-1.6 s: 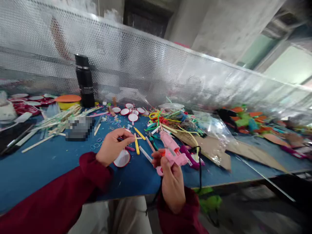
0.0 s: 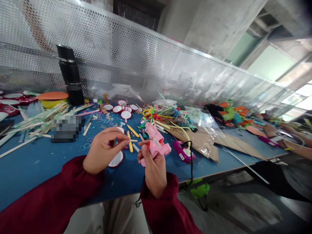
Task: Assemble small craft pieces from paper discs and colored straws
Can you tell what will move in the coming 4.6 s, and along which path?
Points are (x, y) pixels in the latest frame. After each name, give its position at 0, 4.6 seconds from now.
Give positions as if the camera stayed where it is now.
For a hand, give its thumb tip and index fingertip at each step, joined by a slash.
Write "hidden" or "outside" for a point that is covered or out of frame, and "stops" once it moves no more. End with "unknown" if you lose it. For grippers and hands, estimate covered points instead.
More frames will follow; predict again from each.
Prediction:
short thin white stick: (133, 140) (121, 125)
left hand: (129, 140)/(130, 140) (117, 127)/(116, 127)

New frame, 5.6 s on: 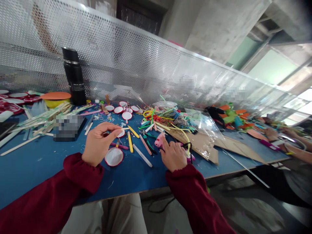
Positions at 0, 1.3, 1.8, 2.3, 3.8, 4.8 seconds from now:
short thin white stick: (125, 129) (127, 131) (133, 132) (123, 147) (127, 129) (126, 131)
red-rimmed white paper disc: (114, 157) (114, 157) (114, 157) (115, 158) (119, 146) (120, 148)
right hand: (163, 149)/(164, 136) (134, 131)/(134, 133) (137, 133)/(137, 134) (129, 148)/(128, 152) (130, 130)/(130, 132) (130, 131)/(130, 133)

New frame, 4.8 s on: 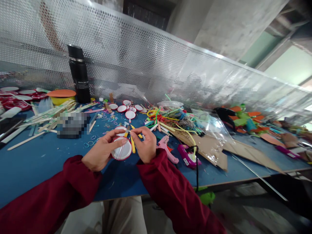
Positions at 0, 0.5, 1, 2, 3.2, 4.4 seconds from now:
red-rimmed white paper disc: (121, 149) (121, 149) (121, 150) (121, 149) (121, 149) (118, 142)
left hand: (128, 139)/(125, 131) (128, 140)/(125, 131) (128, 140)/(126, 131) (128, 140)/(126, 130) (128, 139)/(125, 130) (123, 134)/(119, 124)
right hand: (132, 132)/(132, 133) (132, 132)/(132, 134) (132, 132)/(132, 134) (132, 132)/(132, 133) (132, 132)/(131, 132) (125, 141)/(125, 142)

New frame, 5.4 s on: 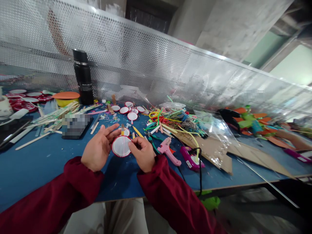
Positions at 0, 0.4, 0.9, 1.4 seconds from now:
left hand: (106, 126)/(119, 125) (107, 125)/(119, 125) (108, 124)/(119, 124) (116, 128)/(122, 129)

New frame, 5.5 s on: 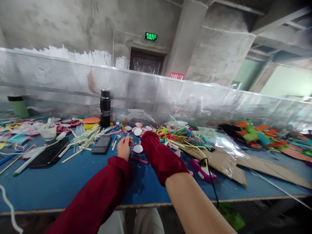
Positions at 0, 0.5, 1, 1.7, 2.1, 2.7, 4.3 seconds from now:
left hand: (128, 136)/(132, 138) (130, 136)/(133, 139) (125, 135)/(128, 136) (130, 138)/(131, 141) (134, 141)/(137, 141) (135, 143)/(138, 141) (131, 140)/(130, 148)

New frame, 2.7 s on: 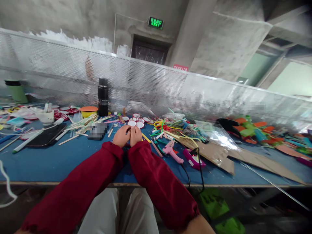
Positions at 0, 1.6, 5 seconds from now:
left hand: (130, 130)/(133, 129) (127, 128)/(125, 135) unknown
right hand: (133, 126)/(130, 131) (130, 128)/(129, 128) (153, 152)/(152, 157)

